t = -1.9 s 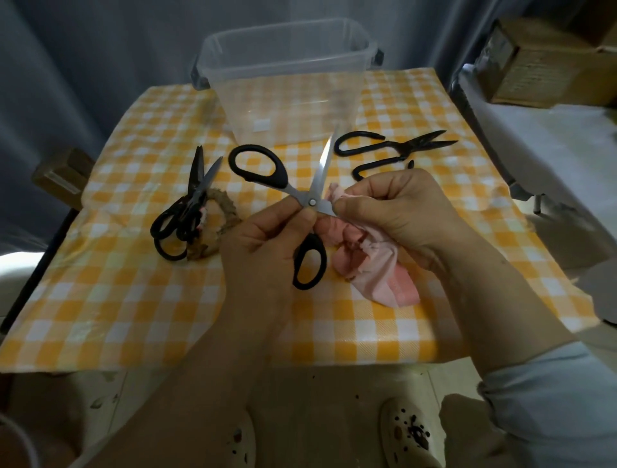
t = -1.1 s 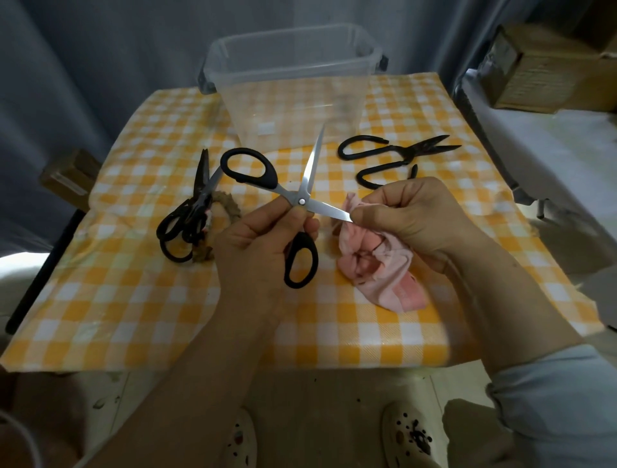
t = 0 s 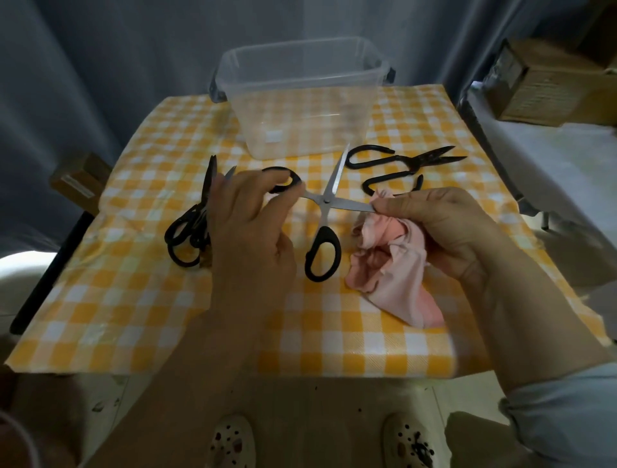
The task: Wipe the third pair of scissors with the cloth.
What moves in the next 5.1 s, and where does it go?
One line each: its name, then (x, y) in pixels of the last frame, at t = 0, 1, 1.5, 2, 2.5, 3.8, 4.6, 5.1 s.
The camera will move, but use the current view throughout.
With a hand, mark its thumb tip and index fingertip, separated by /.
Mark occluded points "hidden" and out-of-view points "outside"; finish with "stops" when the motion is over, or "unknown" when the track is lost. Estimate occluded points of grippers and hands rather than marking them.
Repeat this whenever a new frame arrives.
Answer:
silver scissors with black handles: (326, 202) (301, 210) (312, 214) (310, 216) (295, 215) (315, 221) (318, 212) (310, 215)
pink cloth: (393, 265) (395, 242) (400, 235) (312, 216) (406, 271) (321, 230) (317, 226) (374, 259)
left hand: (272, 227)/(294, 188) (293, 203)/(304, 196) (302, 208)/(308, 202) (300, 208)/(310, 205) (285, 209)/(293, 208) (310, 222)/(322, 222) (308, 212)/(328, 221) (296, 211)/(305, 213)
right hand: (372, 209)/(368, 217) (403, 170)/(398, 169) (416, 152)/(414, 147) (316, 220)/(309, 209) (366, 200)/(366, 188) (323, 213)/(323, 215) (323, 218)/(319, 222) (367, 181)/(359, 187)

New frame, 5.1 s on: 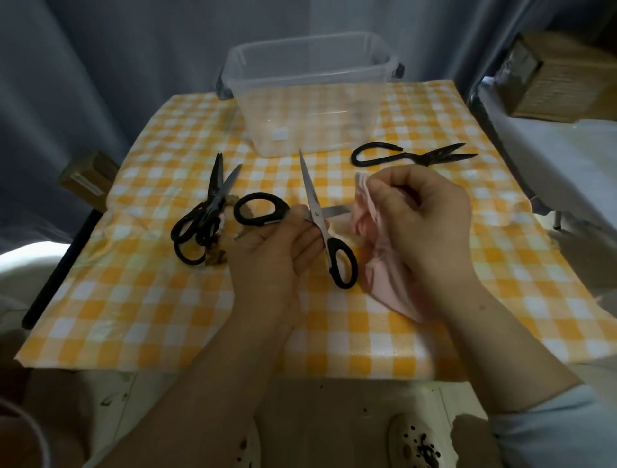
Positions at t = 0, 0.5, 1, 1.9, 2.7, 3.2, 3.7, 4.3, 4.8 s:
silver scissors with black handles: (316, 213) (310, 215) (324, 221) (298, 213) (348, 242) (357, 249) (285, 196) (342, 198) (325, 178)
pink cloth: (381, 259) (404, 224) (385, 276) (421, 264) (393, 267) (391, 234) (373, 241) (383, 228) (357, 270)
left hand: (301, 209)/(311, 211) (307, 224)/(309, 214) (319, 228)/(324, 219) (295, 220)/(300, 210) (346, 241)/(354, 236) (352, 247)/(353, 250) (283, 204)/(288, 196) (285, 187)/(307, 199) (284, 187)/(307, 189)
right hand: (374, 178)/(367, 184) (424, 160)/(424, 131) (334, 218)/(329, 214) (390, 211)/(381, 213) (359, 244)/(379, 217) (372, 198)/(414, 190) (376, 175)/(357, 201) (378, 178)/(366, 185) (329, 223)/(323, 225)

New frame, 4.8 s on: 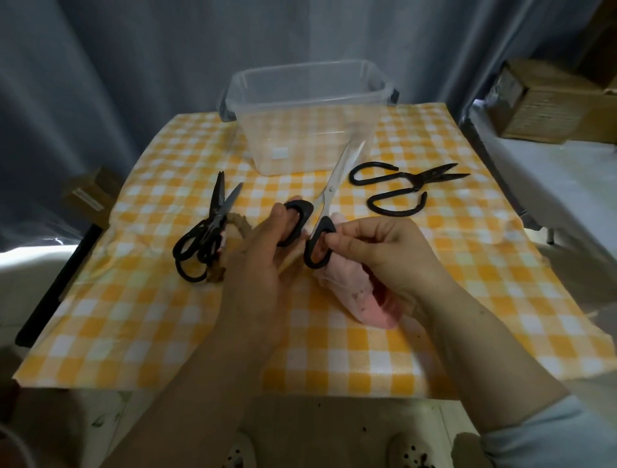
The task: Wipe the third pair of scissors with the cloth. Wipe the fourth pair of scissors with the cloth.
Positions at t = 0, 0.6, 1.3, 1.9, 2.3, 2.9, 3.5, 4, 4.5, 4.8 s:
silver scissors with black handles: (325, 199) (290, 183) (226, 215) stops
large black iron scissors: (417, 179) (417, 179) (417, 179) (417, 179) (424, 181) (367, 180) (328, 195) (319, 205) (327, 234) (336, 204)
pink cloth: (357, 288) (360, 270) (394, 248) (435, 241) (468, 237) (425, 289) (403, 288) (399, 295) (408, 287) (407, 278)
left hand: (286, 208)/(308, 209) (293, 219)/(276, 189) (291, 231)/(264, 191) (386, 179)/(382, 191) (385, 194)/(391, 206) (364, 234)/(355, 246) (284, 208)/(308, 228) (300, 220)/(323, 220) (313, 241)/(325, 251) (299, 244)/(309, 244)
right hand: (329, 242)/(323, 244) (347, 227)/(343, 212) (406, 203)/(401, 187) (468, 216)/(470, 200) (498, 204)/(503, 189) (381, 215)/(379, 234) (359, 218)/(349, 228) (354, 229)/(343, 231) (372, 243)/(356, 239) (379, 224)/(365, 221)

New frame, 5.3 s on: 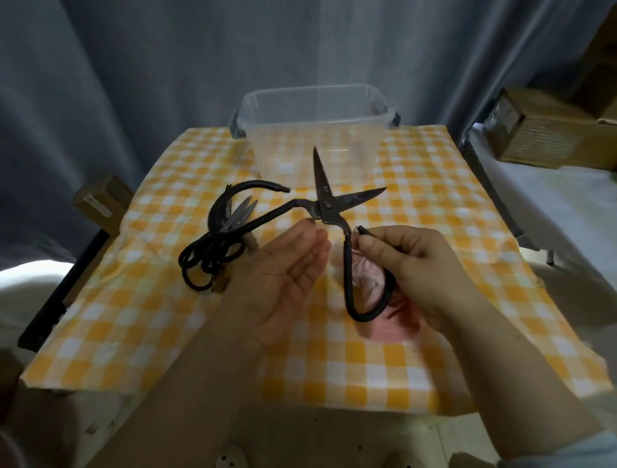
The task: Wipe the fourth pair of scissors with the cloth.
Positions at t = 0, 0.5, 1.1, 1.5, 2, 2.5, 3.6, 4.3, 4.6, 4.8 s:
large black iron scissors: (327, 209) (300, 244) (327, 250) (328, 254) (324, 251) (336, 255) (341, 258) (333, 258) (323, 257) (319, 257)
pink cloth: (384, 301) (420, 243) (351, 254) (335, 249) (353, 251) (375, 286) (386, 296) (402, 298) (364, 313) (359, 317)
left hand: (314, 232)/(320, 223) (308, 259)/(318, 255) (337, 262)/(355, 252) (337, 267)/(359, 256) (333, 263)/(353, 249) (336, 265)/(355, 263) (342, 271)/(359, 268) (332, 268)/(352, 269) (327, 268)/(344, 259) (326, 267)/(343, 258)
right hand: (361, 239)/(349, 244) (435, 190)/(466, 143) (339, 253)/(336, 220) (338, 241)/(343, 245) (322, 241)/(341, 237) (346, 232)/(363, 237) (346, 235)/(366, 235) (366, 227)/(358, 220) (334, 253)/(325, 249) (334, 257)/(325, 258)

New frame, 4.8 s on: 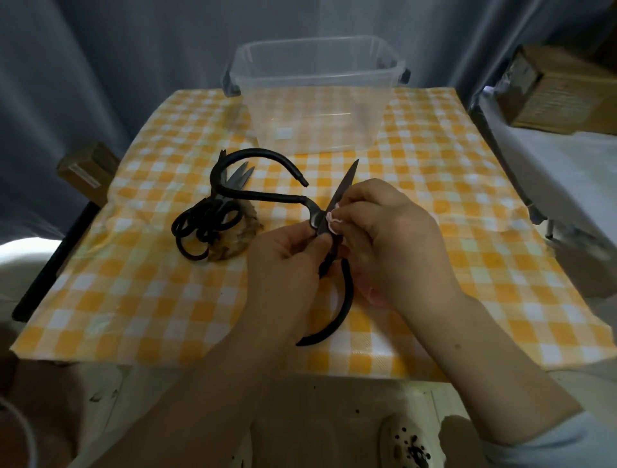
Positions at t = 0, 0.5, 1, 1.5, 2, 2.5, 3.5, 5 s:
pink cloth: (364, 285) (373, 289) (365, 280) (326, 225) (365, 264) (370, 267) (370, 258) (364, 242)
left hand: (330, 233)/(349, 223) (332, 236)/(352, 227) (331, 230)/(353, 219) (327, 240)/(346, 233) (340, 237)/(345, 217) (338, 243)/(345, 221) (341, 237)/(348, 219) (335, 234)/(343, 218)
right hand: (339, 222)/(329, 223) (347, 223)/(343, 226) (337, 208)/(331, 201) (334, 225)/(323, 220) (349, 202)/(346, 197) (346, 218)/(346, 212) (354, 188)/(349, 188) (350, 193)/(348, 176)

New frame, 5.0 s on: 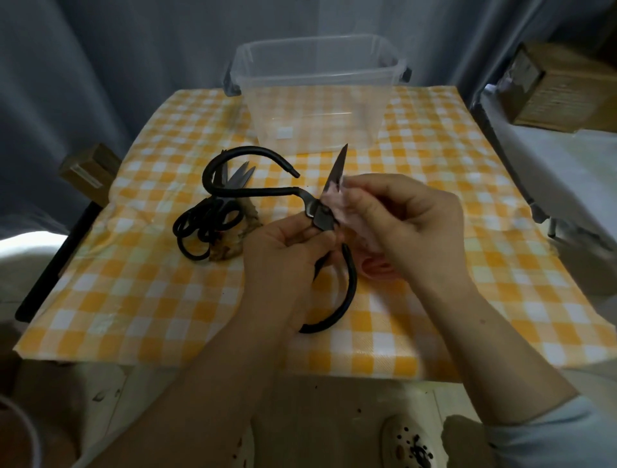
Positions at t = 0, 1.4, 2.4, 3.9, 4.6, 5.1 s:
large black iron scissors: (323, 214) (295, 204) (326, 216) (330, 219) (333, 221) (348, 226)
pink cloth: (365, 241) (427, 235) (369, 286) (375, 275) (375, 275) (377, 269)
left hand: (336, 234)/(344, 217) (311, 220)/(315, 208) (336, 236)/(348, 207) (344, 241)/(355, 215) (345, 242)/(354, 216) (356, 249)/(365, 224)
right hand: (351, 192)/(349, 175) (425, 154)/(427, 171) (336, 211)/(335, 205) (335, 215)/(333, 205) (342, 210)/(347, 208) (363, 192)/(362, 194)

